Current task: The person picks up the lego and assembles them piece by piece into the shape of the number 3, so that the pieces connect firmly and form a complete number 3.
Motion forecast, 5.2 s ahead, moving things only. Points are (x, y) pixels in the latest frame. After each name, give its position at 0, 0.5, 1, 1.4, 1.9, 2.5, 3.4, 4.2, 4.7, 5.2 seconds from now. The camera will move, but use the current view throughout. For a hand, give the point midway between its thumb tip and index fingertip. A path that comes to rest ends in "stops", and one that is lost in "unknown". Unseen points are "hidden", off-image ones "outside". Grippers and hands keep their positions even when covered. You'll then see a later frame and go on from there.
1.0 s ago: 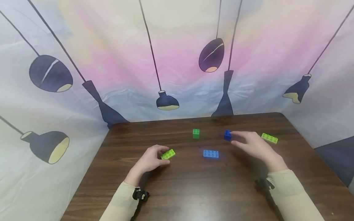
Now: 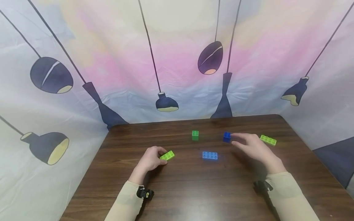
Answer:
lime green flat lego plate: (167, 157) (169, 158) (180, 164) (190, 169) (195, 170) stops
left hand: (162, 158) (163, 161) (171, 168) (181, 171) (185, 171) stops
right hand: (228, 140) (227, 141) (226, 141) (226, 139) (226, 136) (224, 137) (225, 139) (225, 139) (225, 139) (220, 142)

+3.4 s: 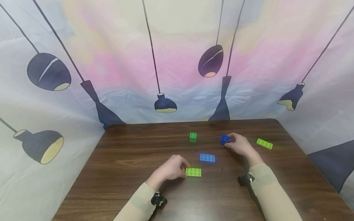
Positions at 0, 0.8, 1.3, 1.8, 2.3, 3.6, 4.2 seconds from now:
dark blue square lego brick: (225, 140) (225, 140) (225, 141) (221, 143) (216, 148) (209, 160) (203, 166)
right hand: (223, 141) (223, 142) (223, 142) (218, 144) (213, 150) (206, 162) (200, 168)

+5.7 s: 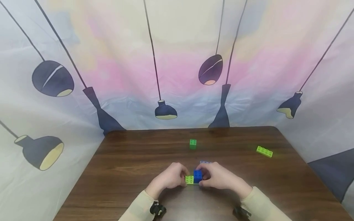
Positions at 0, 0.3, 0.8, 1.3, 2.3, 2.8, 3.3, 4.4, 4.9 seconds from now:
right hand: (194, 179) (193, 178) (193, 177) (194, 177) (194, 177) (194, 178) (194, 178) (196, 176) (208, 164)

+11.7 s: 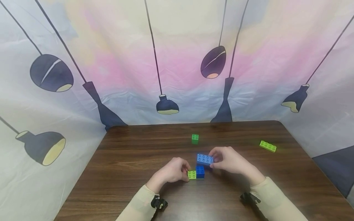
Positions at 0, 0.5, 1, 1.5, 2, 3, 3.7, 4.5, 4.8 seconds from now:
light blue rectangular lego brick: (205, 160) (204, 160) (204, 161) (204, 160) (202, 163) (197, 167) stops
right hand: (206, 162) (205, 162) (205, 163) (205, 162) (203, 165) (198, 169) stops

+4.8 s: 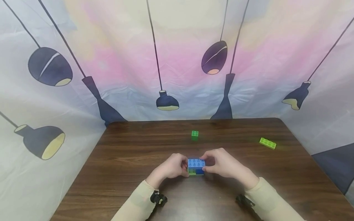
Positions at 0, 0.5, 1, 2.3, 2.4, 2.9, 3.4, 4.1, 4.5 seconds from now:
left hand: (184, 173) (184, 173) (184, 174) (184, 173) (184, 173) (184, 170) (186, 166) stops

